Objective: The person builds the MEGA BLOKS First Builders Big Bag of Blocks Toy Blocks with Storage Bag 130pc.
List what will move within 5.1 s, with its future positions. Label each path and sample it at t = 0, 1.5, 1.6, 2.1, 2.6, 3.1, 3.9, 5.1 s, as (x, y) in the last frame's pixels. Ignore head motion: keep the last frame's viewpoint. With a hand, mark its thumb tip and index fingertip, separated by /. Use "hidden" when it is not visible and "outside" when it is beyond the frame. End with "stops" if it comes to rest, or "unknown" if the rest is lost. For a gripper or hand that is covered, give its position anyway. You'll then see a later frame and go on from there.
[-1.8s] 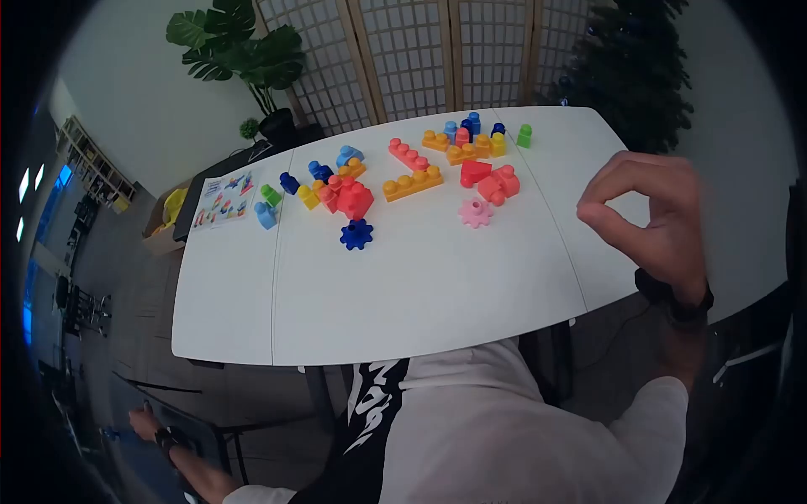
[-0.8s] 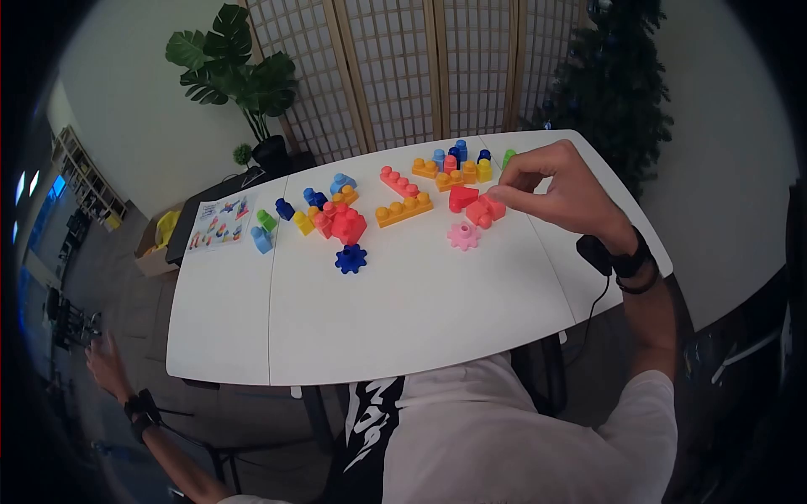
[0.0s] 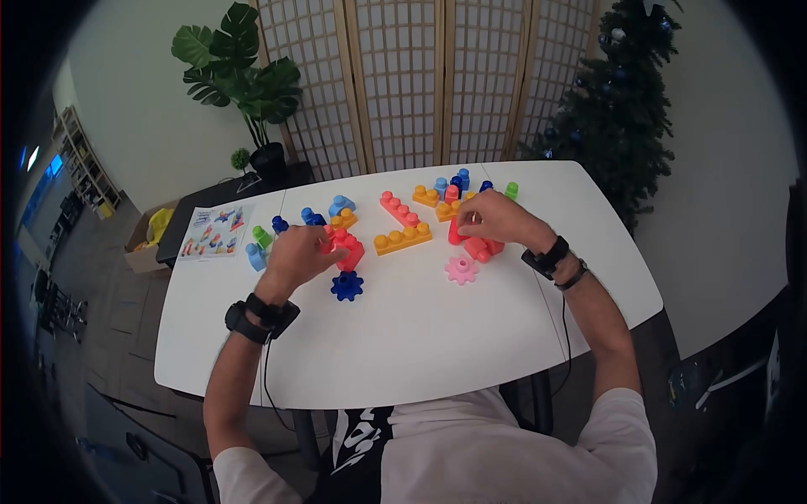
red two-stud block: (352, 256) (405, 279) (404, 280) (404, 262) (403, 252) (406, 254) (400, 270) (404, 279)
red sloped block: (459, 233) (431, 250) (432, 261) (434, 258) (431, 247) (433, 248) (427, 261) (437, 273)
red sloped block: (340, 244) (340, 244) (340, 244) (340, 244) (340, 244) (341, 245) (376, 273) (371, 284)
left hand: (342, 252)/(323, 246) (402, 292)/(398, 271) (401, 293)/(396, 271) (401, 275)/(393, 254) (402, 265)/(391, 241) (344, 257)/(334, 244) (391, 287)/(389, 261) (355, 247)/(344, 213)
right hand: (463, 226)/(465, 222) (432, 242)/(436, 233) (434, 253)/(436, 242) (432, 264)/(428, 247) (419, 261)/(417, 236) (421, 259)/(420, 240) (419, 275)/(416, 256) (414, 205)/(419, 197)

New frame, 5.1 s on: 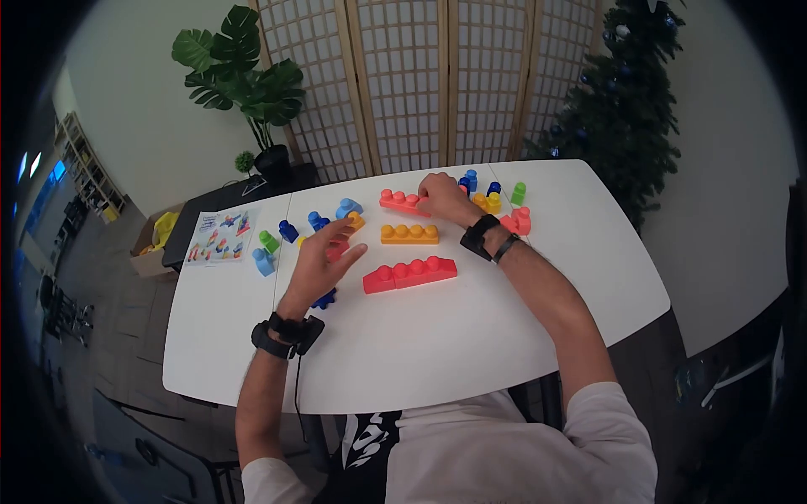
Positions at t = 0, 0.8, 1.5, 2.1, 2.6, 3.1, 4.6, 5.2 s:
long pink four-stud block: (406, 203) (405, 269) (412, 272) stops
pink single-stud block: (333, 253) (333, 253) (333, 253) (333, 253) (344, 263) (356, 268) (373, 235) (375, 236)
pink single-stud block: (509, 223) (509, 223) (509, 223) (509, 223) (509, 223) (509, 223) (387, 231) (390, 233)
left hand: (362, 251)/(351, 217) (384, 277)/(381, 259) (344, 228)/(340, 213) (324, 249)/(316, 238) (343, 252)/(334, 239) (353, 264)/(331, 261) (379, 246)/(374, 232) (384, 247)/(377, 231)
right hand: (420, 206)/(425, 198) (428, 266)/(423, 254) (433, 228)/(434, 216) (421, 238)/(416, 226) (440, 221)/(437, 206) (512, 206)/(510, 198) (391, 239)/(386, 223) (391, 244)/(387, 227)

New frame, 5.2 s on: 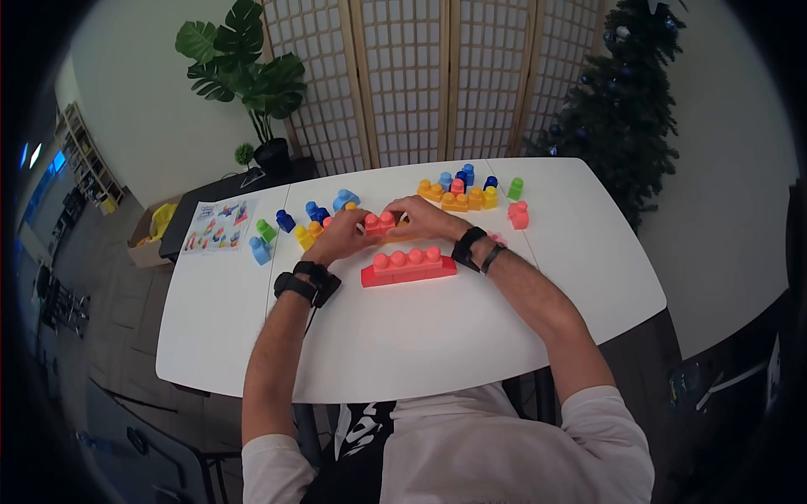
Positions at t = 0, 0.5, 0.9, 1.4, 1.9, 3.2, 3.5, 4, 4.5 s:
pink single-stud block: (328, 223) (330, 226) (331, 228) (389, 196) (401, 207) (400, 216) stops
pink single-stud block: (458, 185) (458, 185) (458, 185) (457, 185) (451, 179) (416, 216) stops
left hand: (381, 237)/(374, 222) (371, 225)/(364, 204) (331, 228)/(325, 219) (387, 200)/(385, 187) (402, 209)/(398, 197) (401, 236)/(399, 208) (377, 241)/(374, 219) (379, 240)/(372, 227) (380, 240)/(376, 228)
right hand: (388, 234)/(384, 218) (396, 217)/(396, 197) (475, 170)/(474, 164) (458, 185)/(458, 177) (454, 174)/(453, 163) (410, 233)/(410, 216) stops

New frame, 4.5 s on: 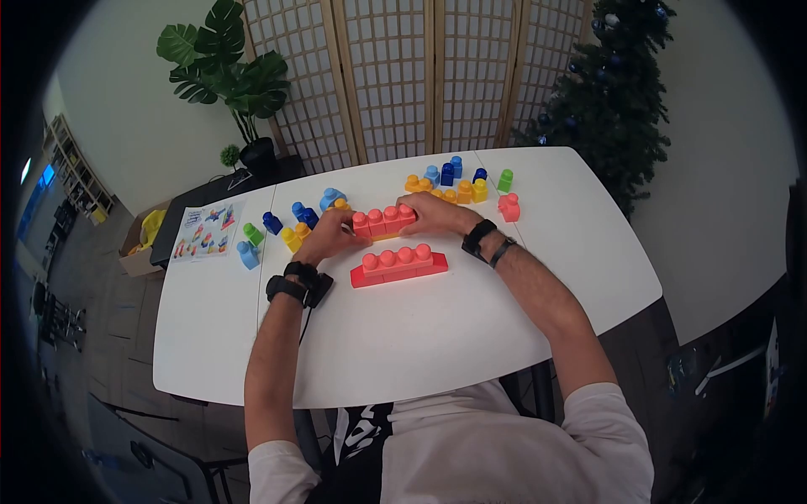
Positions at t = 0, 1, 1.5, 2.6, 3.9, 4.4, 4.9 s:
left hand: (368, 239)/(364, 227) (376, 233)/(373, 214) (383, 229)/(378, 213) (385, 231)/(378, 215) (388, 236)/(381, 212) (360, 238)/(360, 219) (362, 236)/(360, 220)

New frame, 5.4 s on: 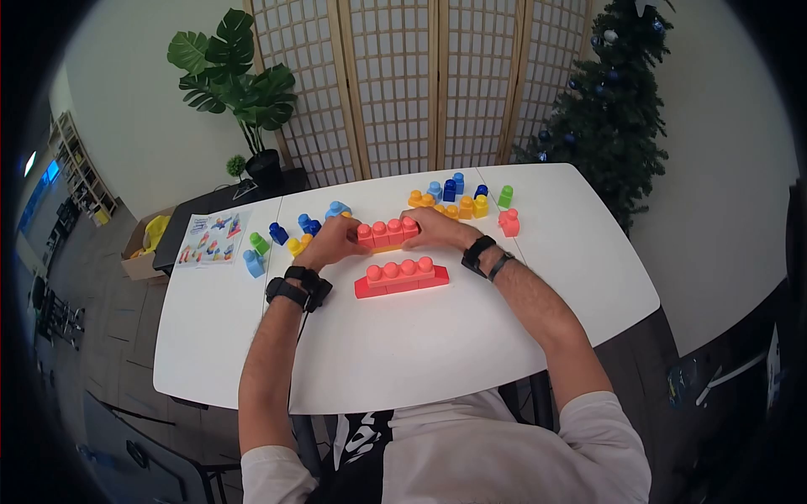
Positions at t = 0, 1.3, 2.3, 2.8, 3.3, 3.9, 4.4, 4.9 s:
left hand: (366, 249)/(365, 234) (373, 252)/(367, 234) (373, 250)/(368, 234) (376, 249)/(368, 232) (377, 250)/(366, 236) (380, 245)/(373, 228) (381, 247)/(375, 231) (373, 251)/(370, 217)

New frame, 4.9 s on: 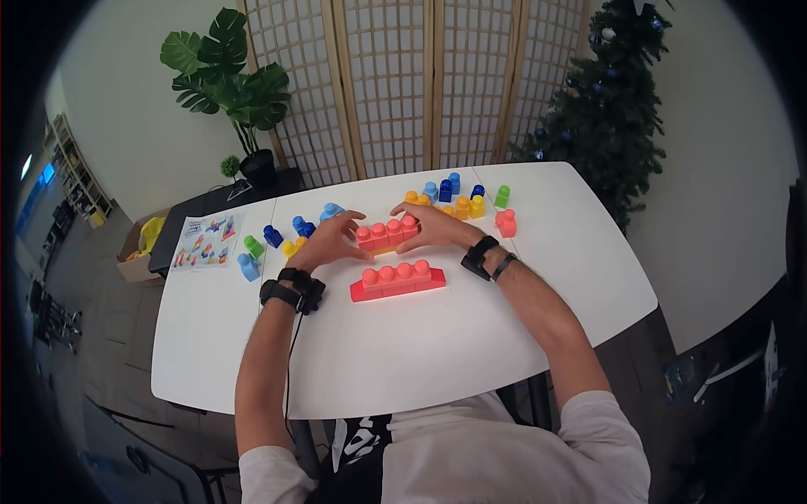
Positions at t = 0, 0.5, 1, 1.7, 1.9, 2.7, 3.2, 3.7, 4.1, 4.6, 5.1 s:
red two-stud block: (398, 290) (398, 290) (396, 286) (393, 265) stops
red sloped block: (432, 282) (432, 282) (424, 276) (419, 256) (419, 256) (425, 259) stops
red sloped block: (363, 294) (363, 294) (363, 288) (363, 267) (363, 266) (361, 273) stops
long pink four-stud block: (396, 276) (396, 276) (394, 273) (392, 251) stops
pink single-stud block: (364, 238) (367, 256) (364, 262) (363, 239) stops
pink single-stud block: (380, 236) (383, 252) (381, 258) (379, 236) (379, 236) (379, 237) hidden hidden hidden hidden hidden
pink single-stud block: (395, 232) (399, 249) (397, 254) (395, 233) (395, 233) (395, 234) (395, 234) (395, 234) (395, 234) hidden hidden
pink single-stud block: (410, 228) (414, 245) (414, 250) (410, 231) stops
orange two-stud block: (443, 210) (443, 210) (443, 210) (443, 210) (443, 210) (436, 210) (382, 230) (380, 241) stops
orange two-stud block: (417, 199) (417, 199) (417, 199) (417, 199) (417, 199) (417, 199) (417, 199) (417, 199) (414, 205) (394, 236) (396, 238)
left hand: (369, 253)/(365, 219) (346, 241)/(358, 251) (375, 297)/(370, 260) (372, 272)/(369, 242) (372, 271)/(368, 241) (374, 272)/(367, 237) (377, 269)/(368, 225) (381, 261)/(372, 228) stops
right hand: (398, 246)/(395, 219) (415, 220)/(403, 233) (418, 289)/(407, 252) (413, 265)/(408, 232) (413, 265)/(407, 232) (430, 211)/(438, 203) (385, 233)/(375, 215) (402, 198)/(391, 178) (418, 200)/(404, 194) (399, 246)/(389, 221) (392, 258)/(386, 228)

